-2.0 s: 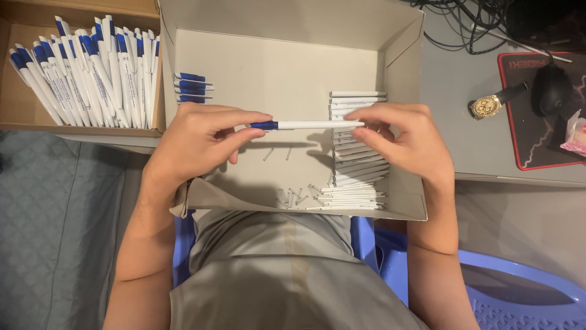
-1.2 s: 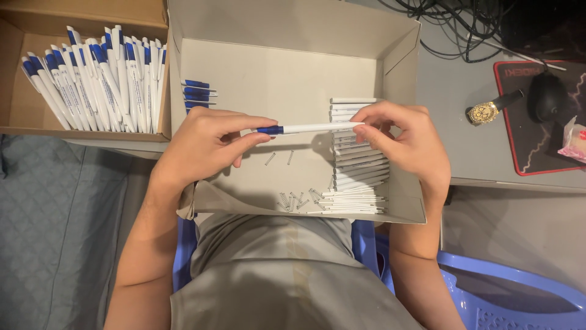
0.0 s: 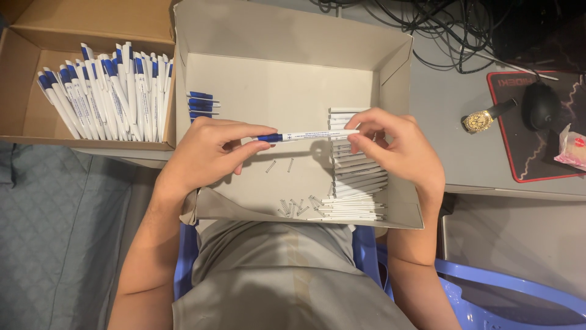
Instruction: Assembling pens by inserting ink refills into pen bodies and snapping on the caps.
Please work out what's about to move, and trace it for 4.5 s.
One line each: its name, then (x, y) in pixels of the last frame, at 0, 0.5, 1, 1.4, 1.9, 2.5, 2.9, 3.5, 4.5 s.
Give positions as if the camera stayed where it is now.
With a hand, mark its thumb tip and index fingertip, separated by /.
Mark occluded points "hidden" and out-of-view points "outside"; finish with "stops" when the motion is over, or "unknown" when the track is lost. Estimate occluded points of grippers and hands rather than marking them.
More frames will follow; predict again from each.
right hand: (357, 138)/(348, 130) (355, 134)/(345, 137) (356, 132)/(345, 136) (356, 138)/(350, 129) (359, 133)/(348, 133) (358, 129)/(349, 144) (354, 140)/(347, 130) (354, 137)/(347, 137) (355, 135)/(345, 140)

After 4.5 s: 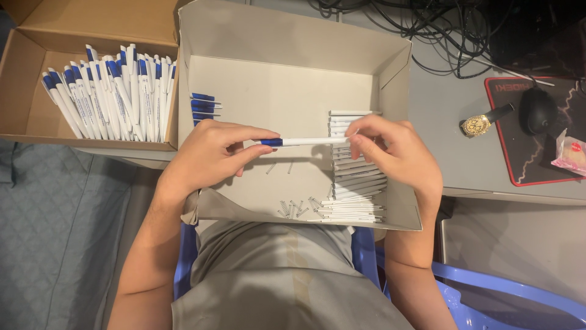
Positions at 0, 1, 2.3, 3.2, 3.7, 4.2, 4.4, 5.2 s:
white pen with blue cap: (307, 141) (307, 143) (307, 145) (306, 142) (306, 145) (243, 112) (148, 69) hidden
left hand: (265, 151)/(275, 141) (266, 151)/(276, 141) (268, 158)/(277, 145) (267, 156)/(276, 144) (268, 153)/(276, 144) (206, 107)/(209, 94) (116, 28)/(129, 43) (123, 57)/(83, 38)
right hand: (356, 137)/(345, 143) (354, 137)/(347, 153) (355, 136)/(346, 149) (353, 140)/(340, 143) (353, 142)/(341, 151) (358, 145)/(348, 152) (355, 153)/(349, 160) (364, 213)/(384, 208)

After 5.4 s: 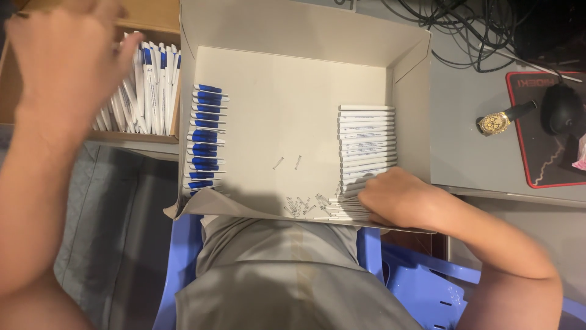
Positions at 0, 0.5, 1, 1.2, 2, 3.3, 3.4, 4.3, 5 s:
small metal spring: (277, 163) (277, 163) (278, 166) hidden hidden (326, 149) (327, 149) hidden (337, 151)
thin white ink refill: hidden hidden hidden hidden (374, 140) (367, 147) (367, 147) (343, 147) (334, 150)
left hand: (142, 35)/(113, 19) (266, 147)/(263, 138) (269, 162)/(273, 159) (273, 164)/(273, 162) (310, 139)/(316, 143) (320, 147)/(322, 150) (321, 146)/(322, 149) (330, 147)/(333, 150) (338, 158)/(344, 159)
right hand: (374, 214)/(390, 209) (373, 211)/(382, 204) (370, 210)/(377, 205) (367, 208)/(375, 207) (365, 151)/(362, 149) (351, 147)/(349, 146) (353, 146)/(349, 146) (342, 145)/(340, 155) (333, 163)/(329, 164)

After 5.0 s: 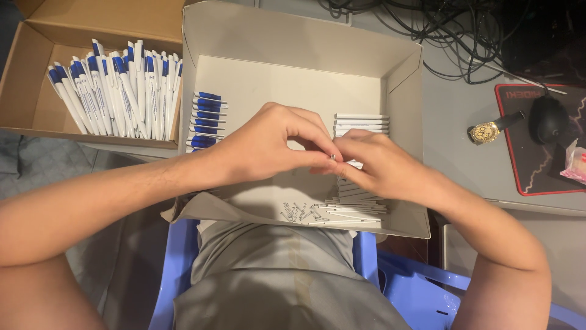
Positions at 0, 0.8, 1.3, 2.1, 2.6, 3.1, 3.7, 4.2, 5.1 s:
small metal spring: (332, 158) (318, 125) (306, 110) (300, 115) (298, 124) hidden hidden hidden hidden
thin white ink refill: (330, 157) (286, 120) (295, 112) (289, 113) (287, 122) hidden hidden hidden hidden
white pen barrel: (361, 116) (359, 117) (357, 116) (339, 112) (331, 138) (312, 145) (314, 150) stops
left hand: (334, 164)/(340, 166) (310, 124)/(320, 133) (291, 115)/(313, 109) (279, 115)/(289, 115) (278, 126)/(276, 129) (302, 153)/(314, 116) (204, 184)/(201, 196) (201, 188)/(201, 190) (196, 194)/(192, 199)
right hand: (329, 170)/(325, 171) (363, 112)/(366, 122) (362, 109)/(363, 118) (344, 118)/(344, 110) (335, 141)/(333, 134) (319, 154)/(318, 142) (316, 151)/(318, 147) stops

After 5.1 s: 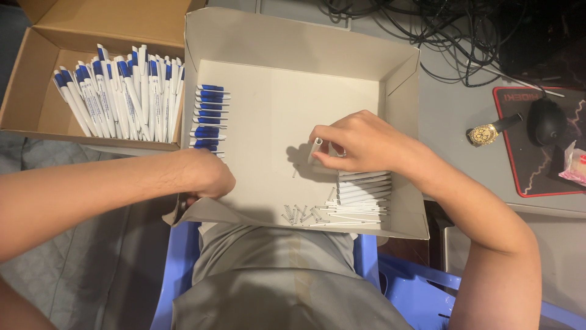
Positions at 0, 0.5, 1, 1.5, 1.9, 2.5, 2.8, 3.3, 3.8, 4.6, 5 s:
white pen barrel: (315, 150) (315, 150) (314, 148) (314, 150) (313, 151) (327, 153) (320, 151) (319, 152) (319, 153) (318, 148) (318, 145)
left hand: (199, 195)/(195, 200) (212, 188)/(206, 182) (208, 195)/(209, 193) (202, 193)/(204, 193) (218, 190)/(207, 194) (295, 140)/(289, 137) (292, 132)/(313, 137) (299, 132)/(309, 139) (278, 130)/(295, 144) (308, 148)/(315, 141) (256, 155)/(249, 141)
right hand: (318, 152)/(321, 149) (318, 152)/(321, 149) (319, 151)/(318, 146) (318, 152)/(311, 143) (319, 152)/(321, 152) (320, 159)/(313, 156) (317, 158)/(334, 157) (316, 160)/(339, 157) (315, 160)/(329, 158) (314, 157)/(330, 153) (314, 151)/(335, 158)

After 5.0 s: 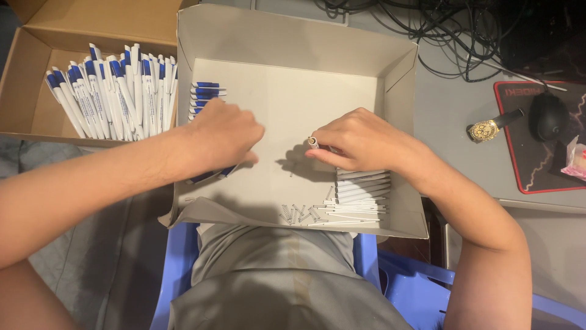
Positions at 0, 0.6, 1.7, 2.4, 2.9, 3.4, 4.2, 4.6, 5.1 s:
white pen barrel: (315, 144) (318, 143) (317, 143) (317, 142) (317, 142) (317, 142) (317, 145) (320, 146) (329, 137)
blue pen cap with white clip: (227, 171) (258, 145) (282, 132) (283, 135) (280, 132) (281, 134) (290, 145) (294, 151) (285, 141)
left hand: (253, 154)/(246, 140) (253, 148)/(253, 138) (273, 127)/(269, 127) (276, 134)/(273, 129) (275, 132)/(270, 126) (277, 134)/(272, 128) (287, 148)/(285, 137) (301, 158)/(300, 147) (298, 141)/(303, 137)
right hand: (311, 149)/(332, 156) (313, 146)/(330, 151) (312, 143)/(327, 149) (314, 143)/(329, 149) (314, 144)/(329, 150) (314, 143)/(329, 149) (314, 146)/(328, 151) (315, 144)/(327, 149) (321, 138)/(310, 128)

